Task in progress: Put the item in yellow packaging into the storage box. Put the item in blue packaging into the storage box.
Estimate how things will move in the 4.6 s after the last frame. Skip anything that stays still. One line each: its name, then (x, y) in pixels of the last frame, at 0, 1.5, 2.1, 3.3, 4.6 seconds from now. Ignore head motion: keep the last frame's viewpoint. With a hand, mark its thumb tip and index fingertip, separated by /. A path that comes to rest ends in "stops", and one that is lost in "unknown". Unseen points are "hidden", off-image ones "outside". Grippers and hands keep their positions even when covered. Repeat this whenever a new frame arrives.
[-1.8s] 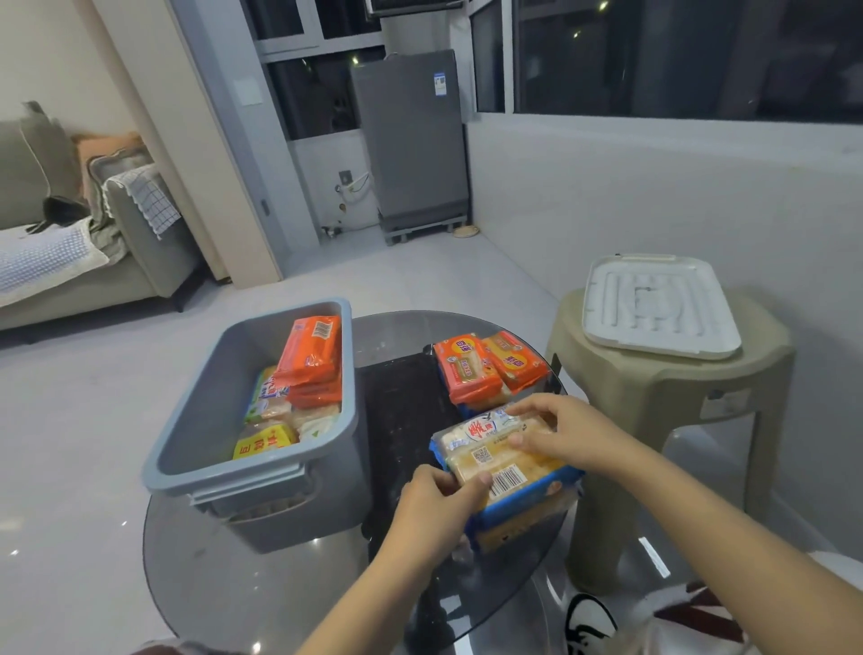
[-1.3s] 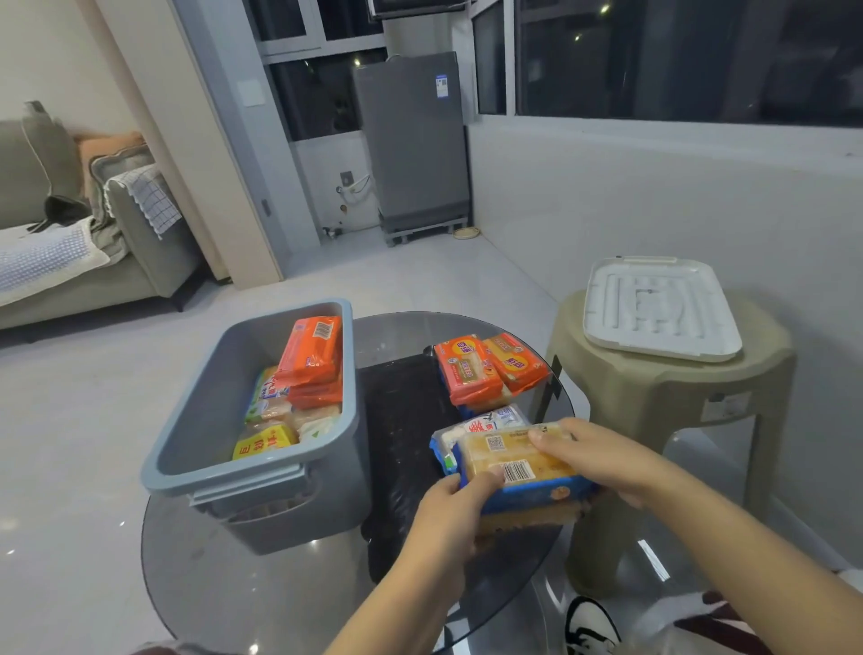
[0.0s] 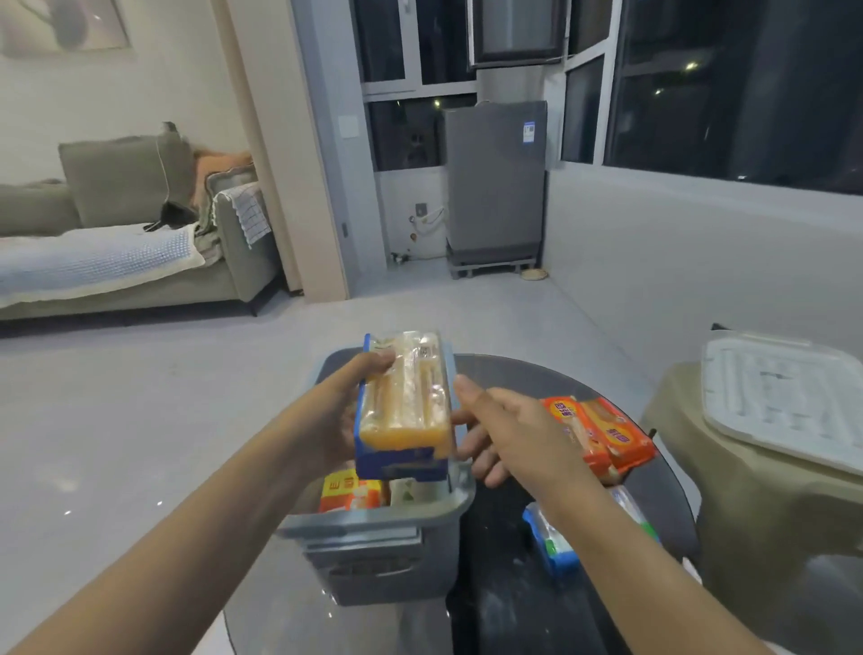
stacked yellow soap packs with blue edges: (403, 402) (418, 460) (430, 463) (412, 457) (412, 457)
blue, green and white soap pack: (556, 537) (556, 537) (556, 537) (588, 519) (646, 449)
orange soap pack: (573, 429) (573, 429) (573, 429) (573, 429) (572, 522)
left hand: (397, 358)/(414, 379) (425, 410)/(433, 416) (435, 407)/(420, 380) (554, 501)/(522, 466) (568, 526)/(572, 530)
right hand: (461, 373)/(449, 417) (430, 432)/(446, 380) (472, 424)/(468, 394) (595, 520)/(603, 499) (650, 438)/(663, 449)

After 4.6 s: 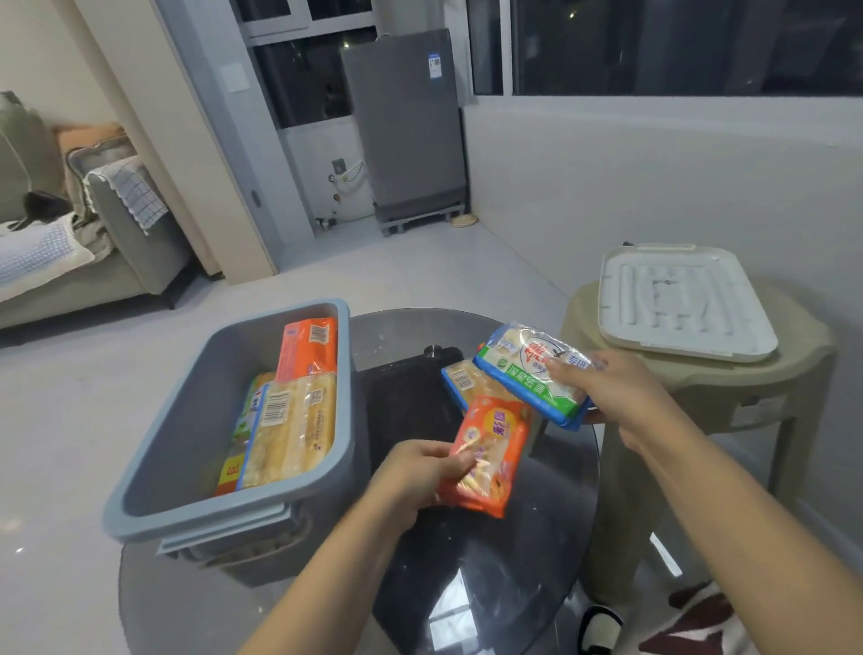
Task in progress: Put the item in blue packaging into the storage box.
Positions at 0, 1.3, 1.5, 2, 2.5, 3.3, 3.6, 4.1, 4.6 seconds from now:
blue, green and white soap pack: (535, 373) (515, 370) (510, 376) (445, 310) (245, 319) (277, 329) (278, 329) (233, 348) (230, 355)
orange soap pack: (487, 455) (505, 483) stops
single yellow soap pack with blue edges: (472, 385) (480, 394) (480, 408) (409, 356) (222, 359) (246, 365) (257, 370) (238, 409) (238, 409)
left hand: (475, 461)/(479, 464) (456, 388)/(458, 394) (463, 393)/(467, 392) (404, 324)/(412, 330) (223, 348)/(230, 360) (222, 355)/(243, 352) (239, 349)/(258, 362) (203, 347)/(230, 349) (236, 355)/(238, 344)
right hand: (539, 362)/(557, 369) (520, 369)/(525, 376) (521, 368)/(527, 372) (476, 297)/(469, 313) (277, 315)/(285, 324) (293, 327)/(304, 339) (289, 328)/(301, 339) (248, 332)/(256, 335) (252, 358)/(267, 375)

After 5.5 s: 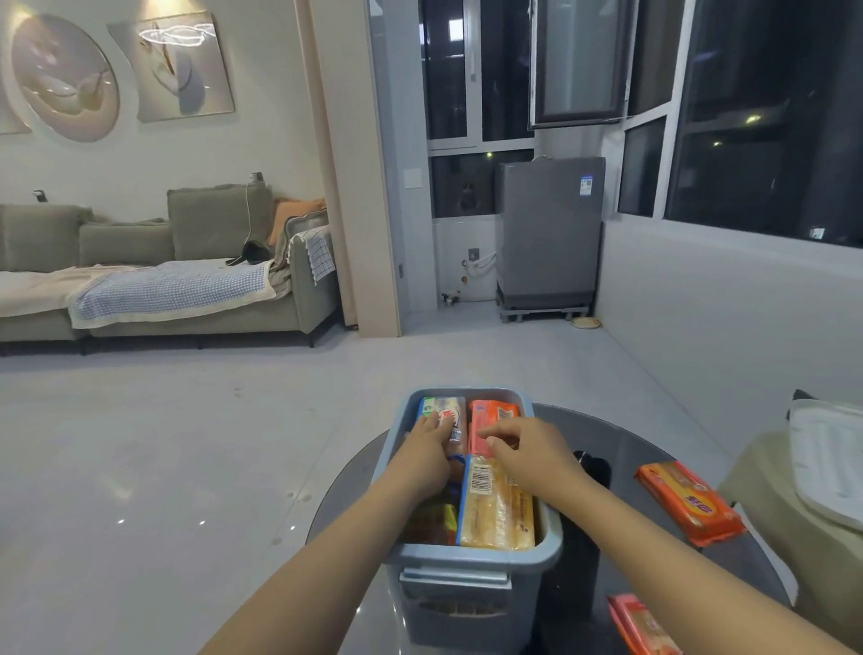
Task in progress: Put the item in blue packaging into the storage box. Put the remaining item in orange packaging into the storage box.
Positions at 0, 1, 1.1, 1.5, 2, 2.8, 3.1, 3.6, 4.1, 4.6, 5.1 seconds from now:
orange soap pack: (642, 627) (642, 627) (642, 627) (672, 626) (627, 609) (613, 562) (610, 505) (437, 471) (427, 496) (434, 509) hidden
second orange soap pack: (689, 501) (689, 501) (689, 501) (689, 501) (688, 497) (692, 520) (711, 487) (601, 472) (513, 462) (499, 472) (424, 482)
left hand: (456, 455)/(448, 407) (679, 549)/(670, 515) (698, 587)/(668, 551) (731, 648)/(675, 594) (704, 616)/(634, 549) (671, 538)/(616, 502) (656, 469)/(623, 464) (454, 447)/(456, 436) (443, 474)/(429, 440) (432, 477)/(435, 466) (405, 444)/(412, 453)
right hand: (487, 433)/(473, 424) (723, 563)/(699, 540) (733, 588)/(711, 565) (731, 559)/(721, 549) (685, 507)/(716, 495) (681, 526)/(690, 524) (694, 496)/(682, 486) (597, 477)/(580, 450) (509, 461)/(506, 445) (484, 463)/(499, 437) (435, 445)/(443, 447)

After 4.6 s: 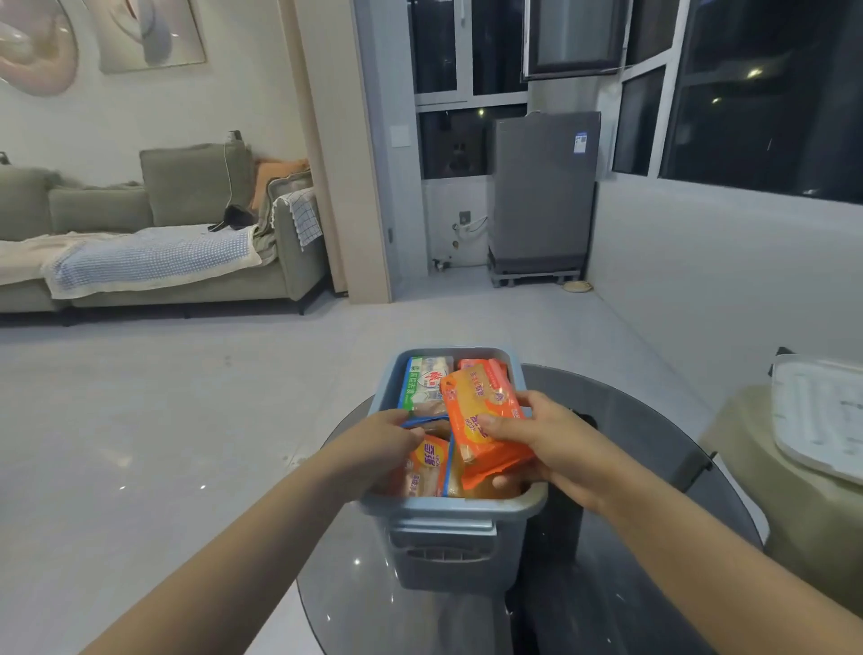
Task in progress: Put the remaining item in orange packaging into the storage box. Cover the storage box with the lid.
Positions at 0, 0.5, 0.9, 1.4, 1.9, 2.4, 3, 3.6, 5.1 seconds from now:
second orange soap pack: (485, 424) (422, 433) (418, 439) (420, 453) (414, 462) (566, 402) stops
blue-gray storage box: (453, 475) (453, 475) (453, 475) (453, 475) (453, 475) (453, 475) (481, 480) (536, 466) (517, 422)
left hand: (421, 433)/(424, 423) (392, 401)/(401, 410) (402, 406)/(392, 408) (410, 415)/(393, 416) (415, 422)/(398, 410) (403, 420)/(396, 393) (413, 423)/(424, 421) (426, 386)/(397, 395) (428, 384)/(398, 388)
right hand: (471, 417)/(487, 393) (423, 402)/(431, 404) (420, 409)/(435, 434) (418, 427)/(449, 428) (423, 428)/(448, 416) (420, 428)/(430, 421) (522, 436)/(517, 411) (593, 464)/(670, 447) (608, 368)/(616, 362)

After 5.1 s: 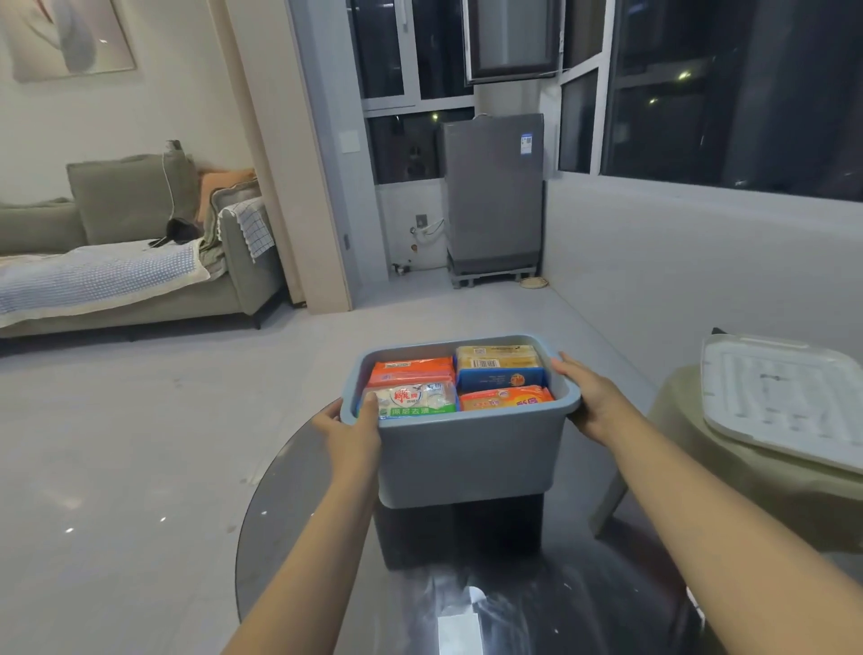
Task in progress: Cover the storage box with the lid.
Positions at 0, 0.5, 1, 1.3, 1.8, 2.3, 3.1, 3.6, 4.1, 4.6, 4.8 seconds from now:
blue-gray storage box: (461, 421) (456, 438) stops
white box lid with handle: (786, 397) (786, 397) (786, 397) (796, 396) (782, 379) (614, 298) (469, 292) (451, 337) (457, 348) (457, 366) (457, 372)
left hand: (368, 392)/(340, 398) (500, 379)/(492, 373) (693, 401)/(694, 408) (712, 409)/(705, 413) (719, 374)/(727, 394) (603, 291)/(573, 305) (426, 306)/(407, 294) (372, 339)/(331, 324) (357, 352)/(334, 342) (352, 375)/(359, 379) (355, 383)/(354, 382)
right hand: (546, 360)/(555, 355) (602, 388)/(597, 373) (752, 426)/(743, 422) (766, 438)/(763, 438) (761, 403)/(755, 399) (631, 352)/(629, 333) (551, 279)/(535, 280) (561, 307)/(540, 310) (560, 330)/(573, 316) (547, 344)/(552, 325) (547, 348)/(552, 334)

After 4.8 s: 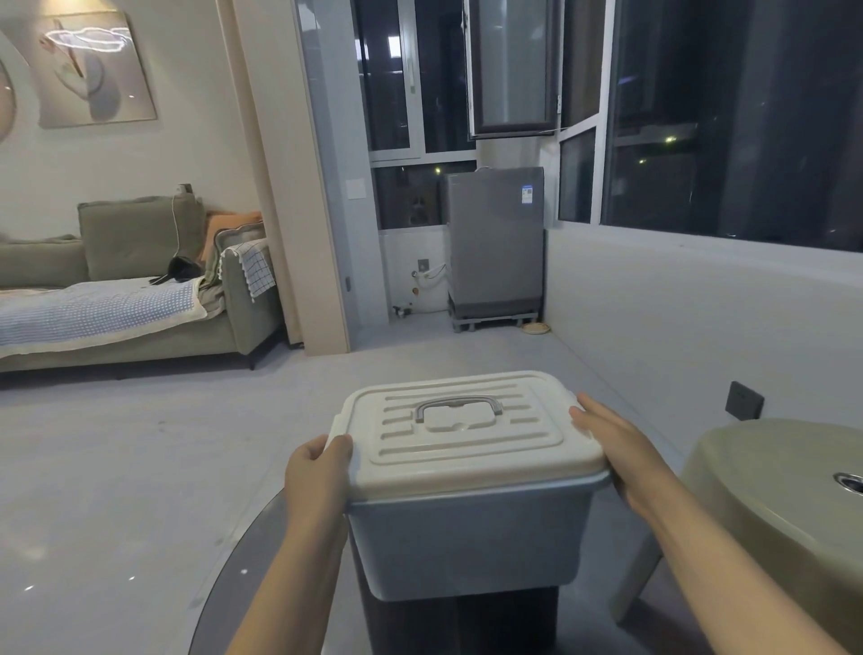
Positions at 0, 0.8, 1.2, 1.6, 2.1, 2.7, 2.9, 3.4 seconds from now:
white box lid with handle: (464, 432) (466, 445) (466, 443) (465, 444) (451, 441) (446, 440) stops
left hand: (346, 444)/(345, 443) (353, 455)/(356, 462) (350, 452)/(352, 448) (348, 453)/(347, 448) (334, 453)/(335, 451) (330, 450)/(328, 443) (329, 450)/(330, 448) (328, 432)/(317, 442)
right hand: (568, 407)/(571, 389) (571, 435)/(567, 442) (574, 428)/(577, 439) (578, 429)/(573, 435) (560, 427)/(553, 432) (556, 423)/(548, 425) (556, 423)/(545, 421) (555, 421)/(543, 417)

